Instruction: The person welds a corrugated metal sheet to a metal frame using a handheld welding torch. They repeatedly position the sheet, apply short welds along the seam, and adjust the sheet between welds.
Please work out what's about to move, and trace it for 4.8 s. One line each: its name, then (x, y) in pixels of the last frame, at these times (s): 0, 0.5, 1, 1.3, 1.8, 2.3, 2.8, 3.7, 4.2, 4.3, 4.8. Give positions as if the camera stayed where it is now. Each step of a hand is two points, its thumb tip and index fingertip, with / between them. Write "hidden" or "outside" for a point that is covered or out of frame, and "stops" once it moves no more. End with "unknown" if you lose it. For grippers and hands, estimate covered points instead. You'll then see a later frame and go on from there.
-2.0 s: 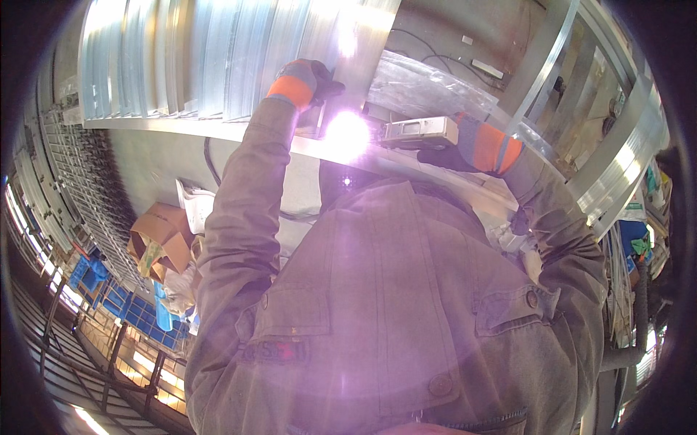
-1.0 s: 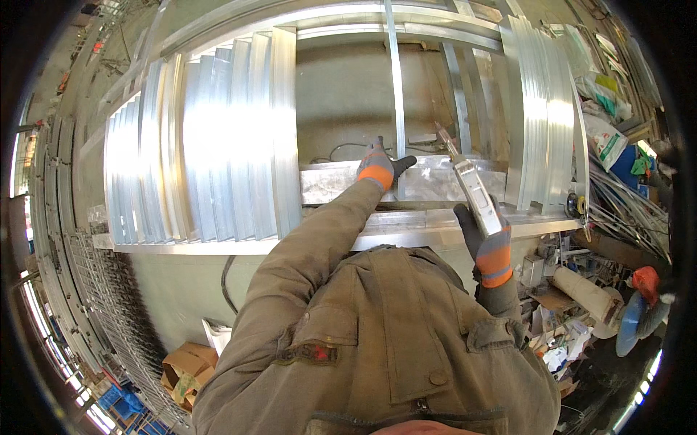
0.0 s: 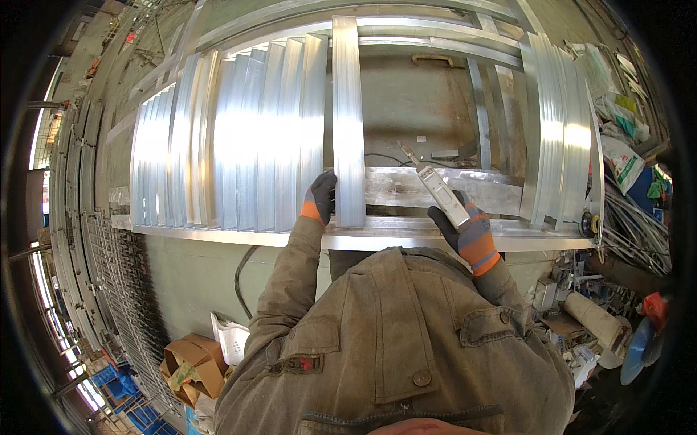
handheld welding torch: (438, 190) (431, 191) (428, 193) (426, 193) (425, 195) (417, 196) (410, 191) (376, 176) (373, 183) (371, 184) (366, 204)
aluminium slat: (348, 122) (336, 132) (334, 133) (334, 134) (334, 133) (338, 161) stops
left hand: (336, 176)/(342, 174) (328, 195)/(319, 188) (330, 192)/(319, 185) (328, 190)/(319, 184) (327, 189)/(318, 183) (340, 188)/(328, 188) (335, 192)/(321, 186) (337, 196)/(321, 195) stops
right hand: (433, 213)/(443, 196) (428, 215)/(437, 198) (426, 215)/(435, 200) (422, 217)/(436, 203) (422, 216)/(433, 200) (411, 218)/(414, 199) (406, 211)/(408, 191) (383, 194)/(376, 182) (379, 197)/(373, 188) (378, 199)/(370, 190) (375, 215)/(366, 206)

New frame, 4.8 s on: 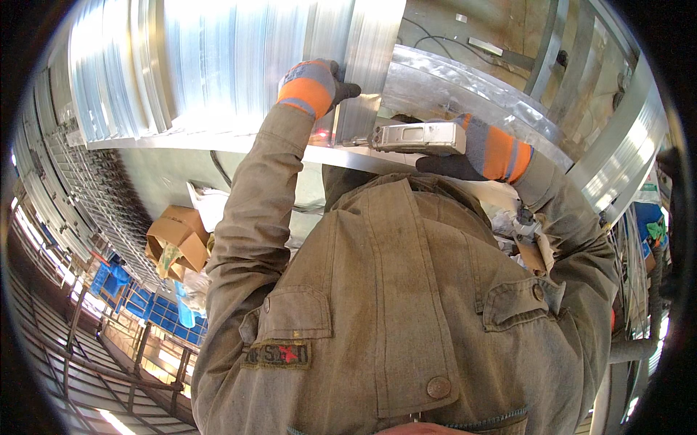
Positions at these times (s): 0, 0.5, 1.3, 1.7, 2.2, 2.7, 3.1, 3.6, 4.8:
handheld welding torch: (412, 138) (407, 140) (410, 138) (412, 138) (419, 138) (426, 138) (432, 139) (437, 141) (450, 156)
aluminium slat: (370, 61) (370, 61) (370, 62) (369, 63) (370, 62) (370, 61) (369, 61) (369, 59) outside
left hand: (357, 91)/(330, 85) (357, 89)/(330, 82) (359, 89)/(332, 87) (358, 90)/(330, 88) (359, 90)/(332, 86) (356, 90)/(327, 86) (355, 89)/(327, 83) (357, 85)/(330, 76) (168, 76)/(142, 72)
right hand: (423, 164)/(409, 140) (424, 164)/(416, 147) (428, 161)/(420, 141) (425, 154)/(419, 135) (435, 162)/(422, 135) (442, 161)/(430, 134) (448, 162)/(437, 136) (458, 164)/(449, 139) (440, 182)/(460, 157)

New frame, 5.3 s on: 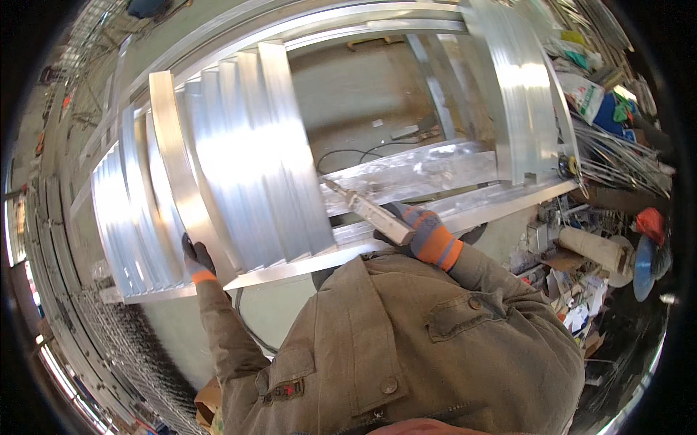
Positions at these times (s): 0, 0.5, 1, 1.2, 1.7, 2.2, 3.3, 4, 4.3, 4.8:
handheld welding torch: (376, 215) (392, 212) (395, 207) (398, 207) (405, 201) (407, 202) (411, 202) (419, 189) (406, 171) (384, 200)
aluminium slat: (183, 174) (230, 169) (246, 166) (232, 173) (288, 150) (318, 140) (327, 146) (333, 171) (335, 176) (336, 179)
aluminium slat: (176, 176) (225, 173) (229, 173) (249, 213) stops
left hand: (198, 243)/(187, 232) (243, 244)/(241, 227) (273, 240)/(236, 231) (243, 243)/(231, 240) (296, 219)/(287, 216) (324, 198)/(313, 198) (337, 193)/(327, 192) (332, 201)/(321, 202) stops
right hand: (385, 239)/(386, 217) (400, 233)/(403, 213) (401, 227)/(407, 207) (402, 226)/(407, 206) (407, 222)/(414, 202) (409, 223)/(417, 203) (411, 224)/(417, 202) (426, 211)/(419, 189) (415, 193)/(401, 175) (400, 204)/(388, 196)

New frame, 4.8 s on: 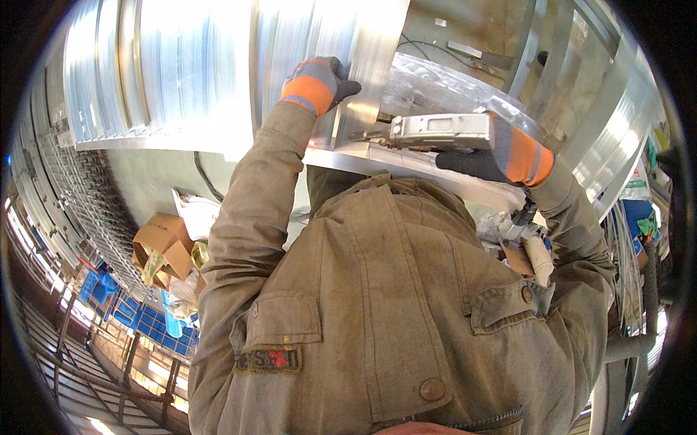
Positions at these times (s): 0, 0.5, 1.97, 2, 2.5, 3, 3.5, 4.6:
handheld welding torch: (433, 132) (413, 137) (411, 131) (411, 131) (415, 130) (420, 130) (424, 129) (467, 164)
aluminium slat: (374, 60) (372, 62) (370, 67) (370, 67) (367, 65) (365, 64) (361, 62) (416, 49)
aluminium slat: (233, 67) (233, 67) (233, 67) (233, 67) (233, 67) (233, 67) (233, 67) (274, 2)
left hand: (356, 87)/(334, 82) (356, 87)/(336, 86) (353, 87)/(334, 83) (351, 87)/(331, 83) (354, 89)/(332, 81) (353, 86)/(329, 80) (345, 84)/(325, 77) (257, 85)/(239, 81)
right hand: (451, 151)/(440, 129) (438, 158)/(430, 134) (437, 150)/(432, 130) (436, 150)/(431, 130) (441, 145)/(437, 125) (444, 139)/(442, 122) (443, 138)/(441, 121) (462, 191)/(470, 166)

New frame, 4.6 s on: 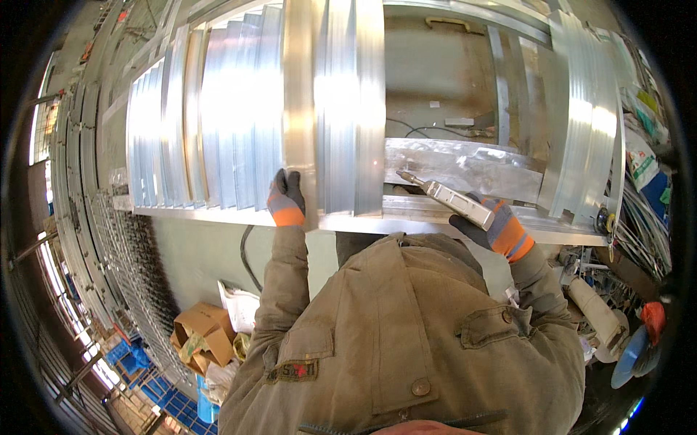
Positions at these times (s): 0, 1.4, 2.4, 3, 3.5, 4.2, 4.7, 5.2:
handheld welding torch: (453, 200) (482, 204) (458, 178) (447, 184) (440, 191) (440, 192) (442, 196) (446, 196)
aluminium slat: (300, 109) (402, 134) (401, 148) stops
left hand: (295, 173)/(282, 171) (402, 159)/(389, 156) (396, 164)/(380, 159) stops
right hand: (455, 222)/(457, 202) (480, 225)/(484, 203) (466, 196)/(456, 178) (460, 202)/(448, 186) (454, 209)/(441, 194) (457, 207)/(443, 192) (462, 204)/(454, 189) (464, 202)/(459, 187)

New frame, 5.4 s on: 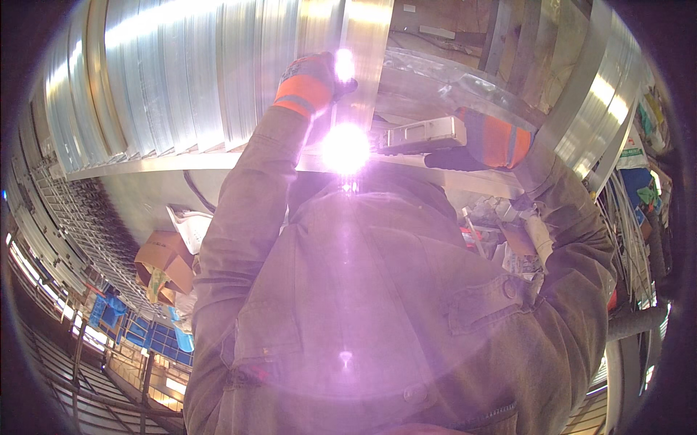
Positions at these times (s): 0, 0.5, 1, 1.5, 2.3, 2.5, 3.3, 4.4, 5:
handheld welding torch: (418, 136) (424, 136) (428, 136) (431, 138) (456, 174) (408, 197) (341, 200) (339, 211) (330, 208)
aluminium slat: (364, 65) (362, 65) (360, 65) (361, 63) outside stops
aluminium slat: (98, 74) (98, 74) (98, 74) (98, 74) (98, 74) (98, 74) (98, 74) (92, 50) (80, 58)
left hand: (352, 83)/(328, 80) (352, 81)/(330, 73) (352, 83)/(327, 75) (353, 82)/(328, 74) (137, 85)/(96, 95) (125, 110)/(81, 117) (107, 113)/(80, 118) (105, 104)/(82, 112) (108, 107)/(82, 118)
right hand: (439, 150)/(435, 126) (442, 156)/(443, 133) (445, 162)/(450, 140) (463, 146)/(456, 128) (442, 192)/(459, 179) (388, 219)/(406, 204) (331, 213)/(348, 198) (331, 235)/(347, 216) (317, 236)/(334, 213)

